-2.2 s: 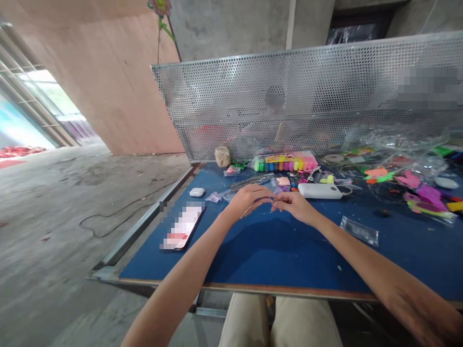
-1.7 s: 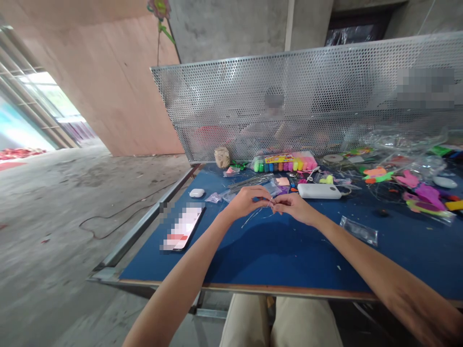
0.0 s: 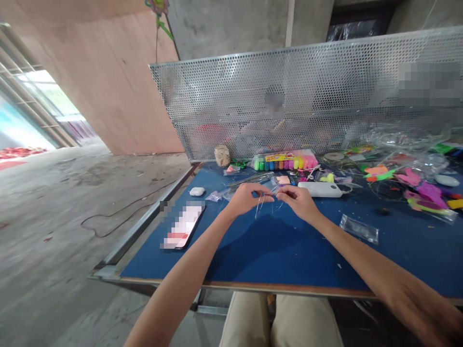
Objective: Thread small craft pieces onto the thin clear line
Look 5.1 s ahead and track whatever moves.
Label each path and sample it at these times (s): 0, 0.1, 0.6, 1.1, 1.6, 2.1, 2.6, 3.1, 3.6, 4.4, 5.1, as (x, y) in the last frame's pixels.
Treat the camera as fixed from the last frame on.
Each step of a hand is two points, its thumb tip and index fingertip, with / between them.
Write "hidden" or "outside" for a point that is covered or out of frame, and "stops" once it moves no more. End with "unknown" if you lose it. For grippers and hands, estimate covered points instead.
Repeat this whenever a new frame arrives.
left hand: (274, 200)/(272, 196) (273, 198)/(273, 194) (256, 179)/(258, 176) (269, 193)/(271, 192) (269, 192)/(271, 188) (271, 196)/(274, 193) (271, 202)/(273, 198) (277, 208)/(267, 201) (278, 200)/(273, 196) (274, 191)/(272, 193) (273, 195)/(276, 194)
right hand: (277, 195)/(276, 197) (277, 195)/(275, 197) (281, 189)/(279, 190) (278, 193)/(274, 192) (277, 194)/(272, 193) (277, 199)/(272, 200) (275, 199)/(274, 207) (272, 201)/(271, 206) (277, 196)/(273, 196) stops

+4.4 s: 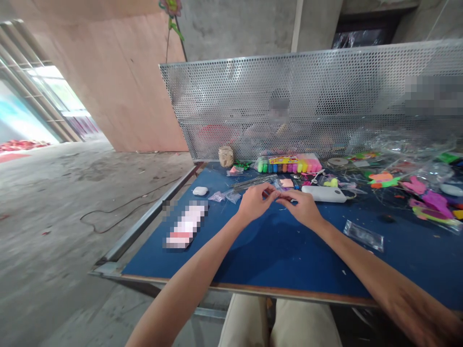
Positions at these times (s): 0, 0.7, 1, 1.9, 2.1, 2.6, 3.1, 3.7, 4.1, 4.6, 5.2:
left hand: (278, 193)/(276, 196) (277, 198)/(280, 197) (278, 209)/(279, 202) (277, 206)/(277, 203) (278, 207)/(278, 203) (279, 208)/(278, 197) (280, 211)/(280, 196) (280, 206)/(277, 202) (279, 208)/(279, 191) (275, 208)/(280, 200) (275, 207)/(277, 202)
right hand: (278, 200)/(277, 199) (278, 202)/(277, 199) (278, 204)/(279, 207) (280, 204)/(277, 205) (281, 204)/(280, 206) (280, 205)/(281, 208) (282, 208)/(282, 214) (283, 202)/(286, 212) (282, 202)/(285, 213) (281, 201)/(286, 212) (280, 204)/(282, 213)

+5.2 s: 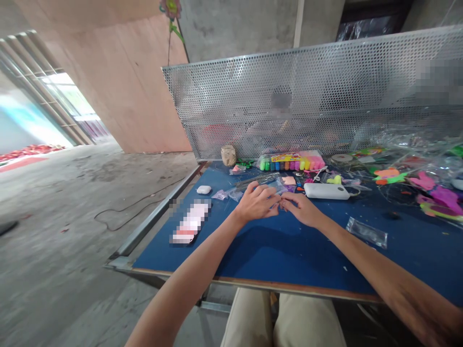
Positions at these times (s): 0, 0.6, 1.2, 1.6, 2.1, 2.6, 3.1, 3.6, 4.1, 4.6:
right hand: (281, 201)/(283, 210) (283, 202)/(289, 212) (282, 199)/(285, 209) (283, 200)/(286, 209) (282, 198)/(285, 208) (285, 200)/(284, 209) (282, 204)/(282, 206) (282, 204)/(282, 206) (282, 204)/(281, 207) (283, 199)/(279, 199)

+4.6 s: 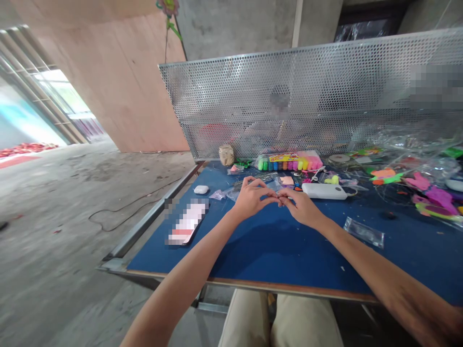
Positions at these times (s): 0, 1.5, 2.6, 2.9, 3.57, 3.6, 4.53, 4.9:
thin clear line with small beads: (279, 198) (278, 198) (277, 206) (275, 206) (275, 195) (275, 195) (276, 200) (277, 200)
left hand: (278, 200)/(276, 197) (276, 202)/(276, 197) (279, 203)/(279, 210) (278, 201)/(273, 208) (262, 181)/(262, 182) (258, 177)/(259, 180) (276, 202)/(276, 201) (276, 201)/(277, 200)

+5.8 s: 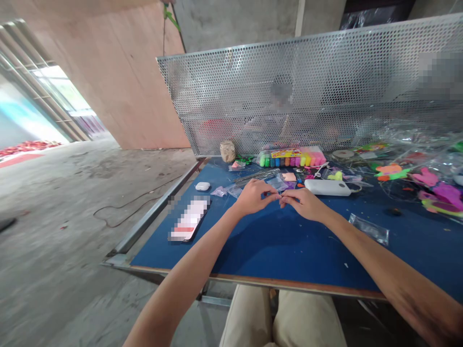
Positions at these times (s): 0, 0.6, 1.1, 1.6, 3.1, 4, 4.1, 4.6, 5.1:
left hand: (281, 197)/(278, 198) (280, 193)/(280, 197) (280, 194)/(282, 191) (282, 198)/(282, 193) (279, 194)/(281, 192) (278, 193)/(285, 191) (278, 195)/(286, 192) (278, 198)/(284, 194) (280, 195)/(282, 190)
right hand: (283, 198)/(280, 206) (284, 197)/(279, 203) (286, 193)/(285, 203) stops

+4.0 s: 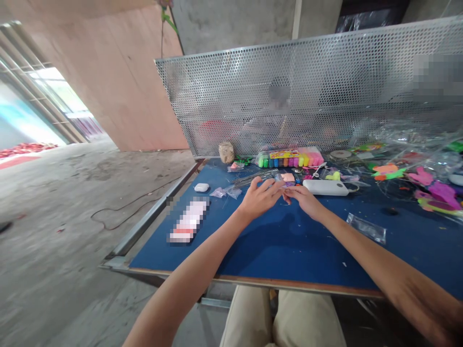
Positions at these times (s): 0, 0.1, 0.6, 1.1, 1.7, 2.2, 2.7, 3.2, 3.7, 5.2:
thin clear line with small beads: (284, 190) (284, 191) (283, 194) (282, 194) (282, 194) (283, 196) (284, 196) (283, 194) (283, 190) (282, 205)
left hand: (277, 194)/(284, 191) (277, 195)/(285, 192) (277, 199)/(283, 194) (279, 196)/(281, 191) (282, 198)/(280, 190) (284, 201)/(282, 196) (285, 198)/(283, 194) (283, 193)/(279, 185) (274, 184)/(282, 183) (275, 188)/(277, 188)

